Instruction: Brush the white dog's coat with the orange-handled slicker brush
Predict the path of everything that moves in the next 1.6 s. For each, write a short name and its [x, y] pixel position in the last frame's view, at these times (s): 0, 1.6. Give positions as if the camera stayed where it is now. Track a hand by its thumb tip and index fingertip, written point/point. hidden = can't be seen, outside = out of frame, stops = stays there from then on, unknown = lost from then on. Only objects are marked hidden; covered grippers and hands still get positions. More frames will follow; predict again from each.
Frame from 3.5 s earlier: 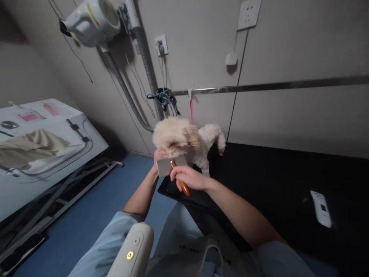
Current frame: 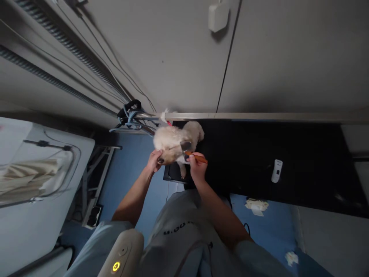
orange-handled slicker brush: [190, 153] [162, 143]
right hand: [186, 155]/[188, 156] [159, 144]/[163, 144]

